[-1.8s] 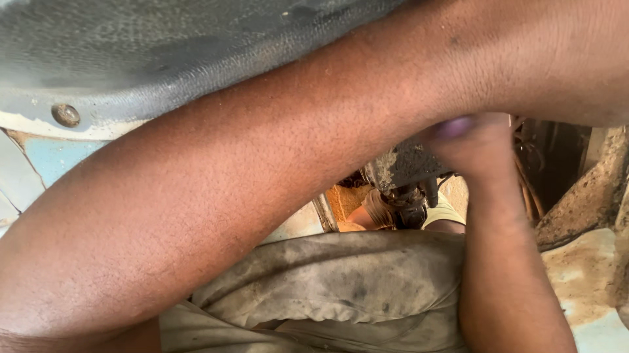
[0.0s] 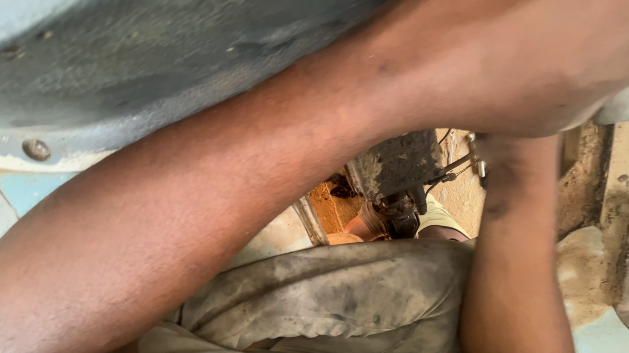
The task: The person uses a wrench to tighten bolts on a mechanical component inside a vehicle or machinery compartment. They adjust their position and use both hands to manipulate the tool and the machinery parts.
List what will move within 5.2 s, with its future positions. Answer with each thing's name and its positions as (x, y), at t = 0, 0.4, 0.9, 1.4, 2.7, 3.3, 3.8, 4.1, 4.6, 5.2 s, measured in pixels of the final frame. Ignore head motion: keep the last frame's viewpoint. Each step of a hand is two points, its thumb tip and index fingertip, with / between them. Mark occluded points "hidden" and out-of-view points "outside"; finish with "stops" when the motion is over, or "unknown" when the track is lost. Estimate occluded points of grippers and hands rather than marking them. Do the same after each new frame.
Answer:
left hand: (619, 32)/outside (624, 29)/outside outside outside outside outside (600, 58)/outside outside outside (333, 291)/(370, 271)
right hand: (427, 113)/(443, 74) (434, 109)/(452, 69) (439, 64)/(459, 22) (443, 64)/(464, 21) (500, 30)/outside (460, 37)/(469, 8) (525, 27)/(519, 5) (561, 38)/(556, 18) (499, 34)/(505, 20) (304, 215)/(309, 186)

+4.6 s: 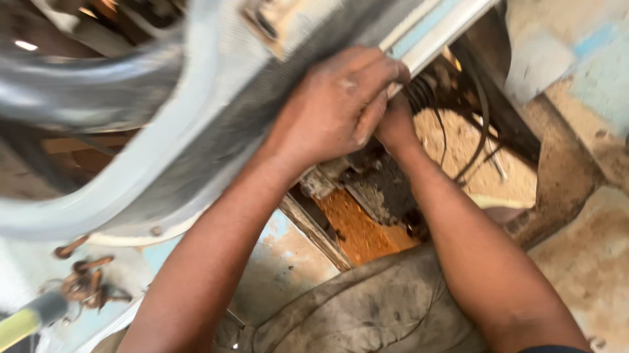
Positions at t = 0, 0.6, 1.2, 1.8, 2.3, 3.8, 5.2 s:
purple-handled screwdriver: hidden (294, 250) (290, 234) (292, 214) (297, 217) hidden hidden
left hand: (384, 92)/(398, 72) (243, 218)/(240, 199) (228, 213)/(227, 197) (229, 209)/(228, 193) (233, 206)/(230, 190) stops
right hand: (371, 90)/(375, 81) (297, 234)/(292, 214) (293, 216)/(305, 197) (281, 194)/(289, 177) (289, 198)/(297, 187) (281, 187)/(289, 179) (271, 196)/(280, 181)

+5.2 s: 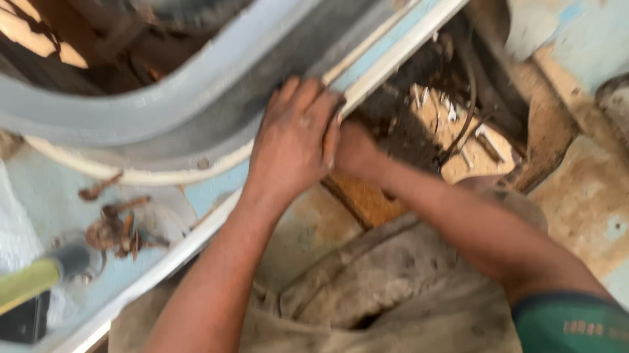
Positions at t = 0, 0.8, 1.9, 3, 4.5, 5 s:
purple-handled screwdriver: hidden (411, 84) (369, 112) (379, 108) (449, 66) (418, 80)
left hand: (334, 112)/(338, 93) (340, 113)/(343, 95) (336, 106)/(338, 93) (336, 105)/(340, 96) (349, 112)/(353, 101) (355, 110)/(357, 102)
right hand: (312, 152)/(318, 139) (386, 100)/(386, 85) (365, 112)/(366, 90) (368, 119)/(365, 94) (421, 77)/(427, 59) (404, 89)/(407, 66)

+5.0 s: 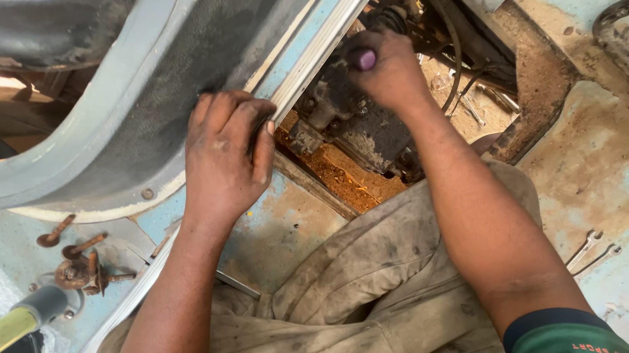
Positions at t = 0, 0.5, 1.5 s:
purple-handled screwdriver: (364, 60) (308, 137) hidden
left hand: (265, 123)/(266, 114) (254, 134)/(252, 118) (247, 139)/(238, 115)
right hand: (350, 73)/(347, 47) (310, 133)/(305, 121) (288, 129)/(288, 108)

